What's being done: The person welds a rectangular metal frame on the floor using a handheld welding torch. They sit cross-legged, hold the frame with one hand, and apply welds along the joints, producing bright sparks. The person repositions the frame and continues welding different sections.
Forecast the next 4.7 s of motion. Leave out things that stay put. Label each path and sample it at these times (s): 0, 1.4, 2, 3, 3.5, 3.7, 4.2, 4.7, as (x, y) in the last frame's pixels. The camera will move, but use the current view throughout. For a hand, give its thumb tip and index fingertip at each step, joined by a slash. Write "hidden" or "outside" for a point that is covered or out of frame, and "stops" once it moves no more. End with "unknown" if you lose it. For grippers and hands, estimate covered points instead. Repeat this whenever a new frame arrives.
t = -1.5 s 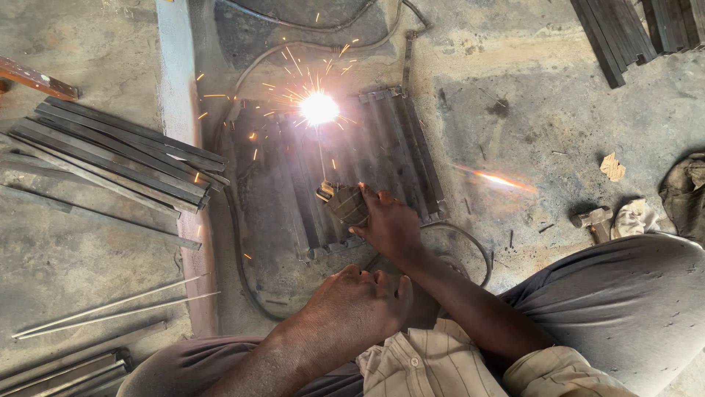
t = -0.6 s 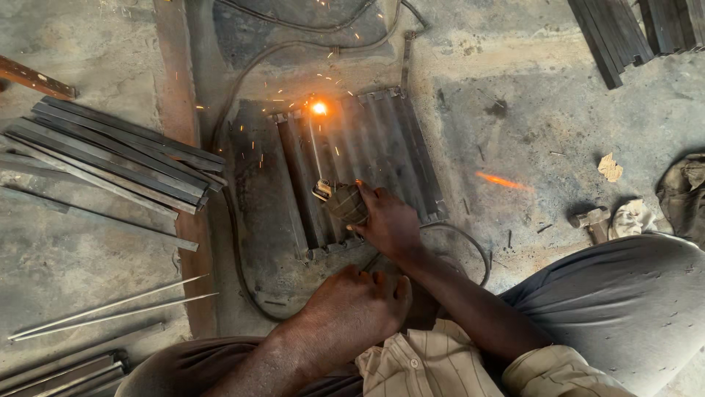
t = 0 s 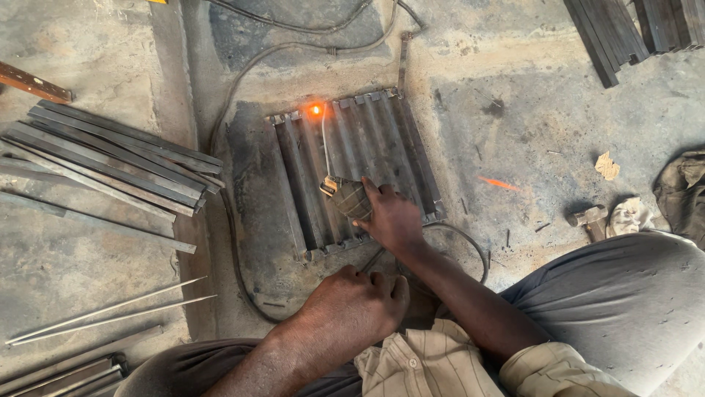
left hand: (377, 307)/(384, 288) (375, 307)/(386, 287) (378, 305)/(383, 291) (370, 306)/(394, 275) (371, 305)/(398, 280) (369, 304)/(396, 278) (371, 306)/(398, 277) (370, 306)/(381, 288)

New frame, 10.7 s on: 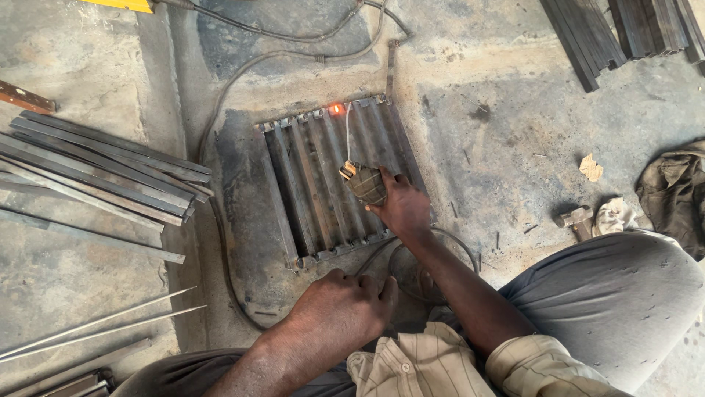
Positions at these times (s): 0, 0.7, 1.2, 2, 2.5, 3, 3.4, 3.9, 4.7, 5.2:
cloth-wrapped welding electrode holder with rod: (367, 184) (366, 183) (367, 184) (367, 184) (367, 184) (368, 183) (367, 181) (379, 175) stops
right hand: (367, 212)/(384, 166) (368, 211)/(386, 171) (368, 208)/(384, 169) (369, 211)/(386, 167) (369, 209)/(384, 165) (370, 211)/(387, 168) (368, 207)/(384, 162) (378, 201)/(395, 157) stops

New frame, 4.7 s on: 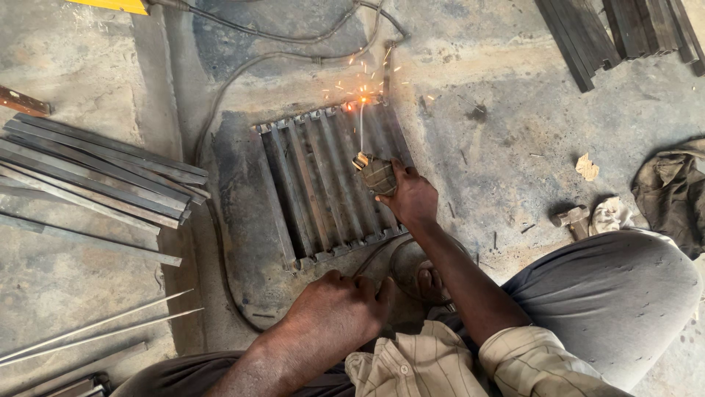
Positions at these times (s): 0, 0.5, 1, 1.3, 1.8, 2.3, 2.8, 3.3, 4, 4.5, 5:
cloth-wrapped welding electrode holder with rod: (378, 175) (377, 176) (377, 176) (379, 176) (381, 172) (382, 171) (381, 171) (381, 168) (420, 142) (455, 153) (436, 145)
left hand: (361, 314)/(378, 288) (356, 318)/(377, 285) (354, 317)/(383, 286) (352, 313)/(384, 282) (358, 315)/(383, 284) (354, 316)/(380, 284) (356, 315)/(380, 283) (349, 322)/(357, 309) (315, 278)/(356, 243) (292, 262)/(346, 229) (323, 306)/(367, 280)
right hand: (378, 203)/(396, 160) (377, 202)/(395, 162) (378, 203)/(396, 161) (377, 201)/(397, 160) (373, 197)/(396, 163) (373, 196)/(402, 158) (373, 198)/(401, 159) (375, 194)/(403, 157) (403, 161)/(422, 143) (438, 162)/(449, 156) (433, 146)/(431, 147)

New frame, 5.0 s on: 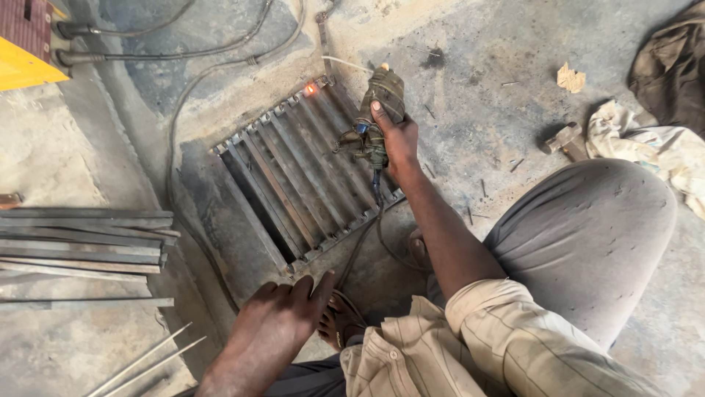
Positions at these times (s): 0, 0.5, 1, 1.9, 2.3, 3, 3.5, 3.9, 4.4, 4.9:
cloth-wrapped welding electrode holder with rod: (381, 107) (378, 115) (379, 118) (380, 116) (379, 118) (381, 119) (382, 121) (374, 120) (364, 120) (365, 121)
left hand: (285, 310)/(325, 272) (282, 306)/(313, 265) (296, 298)/(320, 261) (287, 301)/(318, 257) (289, 303)/(320, 256) (282, 303)/(318, 261) (286, 306)/(319, 259) (291, 303)/(320, 255) (288, 303)/(319, 263) (290, 306)/(323, 259)
right hand: (374, 110)/(382, 110) (373, 115)/(375, 118) (374, 118)/(375, 118) (377, 113)/(376, 115) (377, 115)/(375, 119) (379, 113)/(376, 120) (380, 112)/(377, 121) (377, 111)/(375, 115) (359, 119)/(359, 118) (361, 119)/(360, 111)

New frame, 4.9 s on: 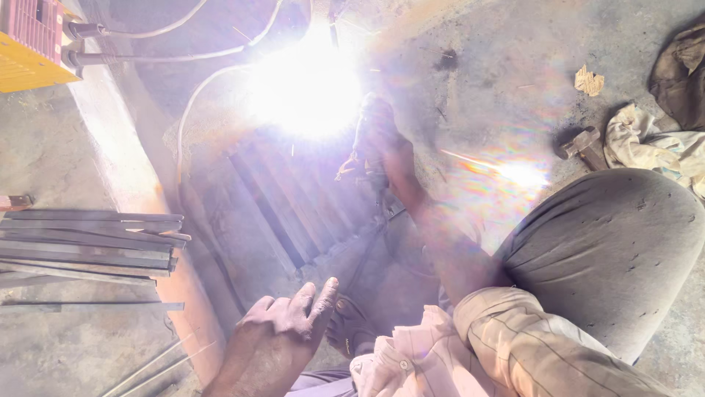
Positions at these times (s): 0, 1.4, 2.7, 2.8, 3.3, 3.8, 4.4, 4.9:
cloth-wrapped welding electrode holder with rod: (374, 132) (374, 134) (372, 135) (372, 135) (367, 133) (356, 140) stops
right hand: (371, 131)/(370, 122) (370, 133)/(368, 133) (365, 136)/(366, 133) (365, 136)/(367, 133) (359, 136)/(363, 130) (346, 144)/(350, 137) stops

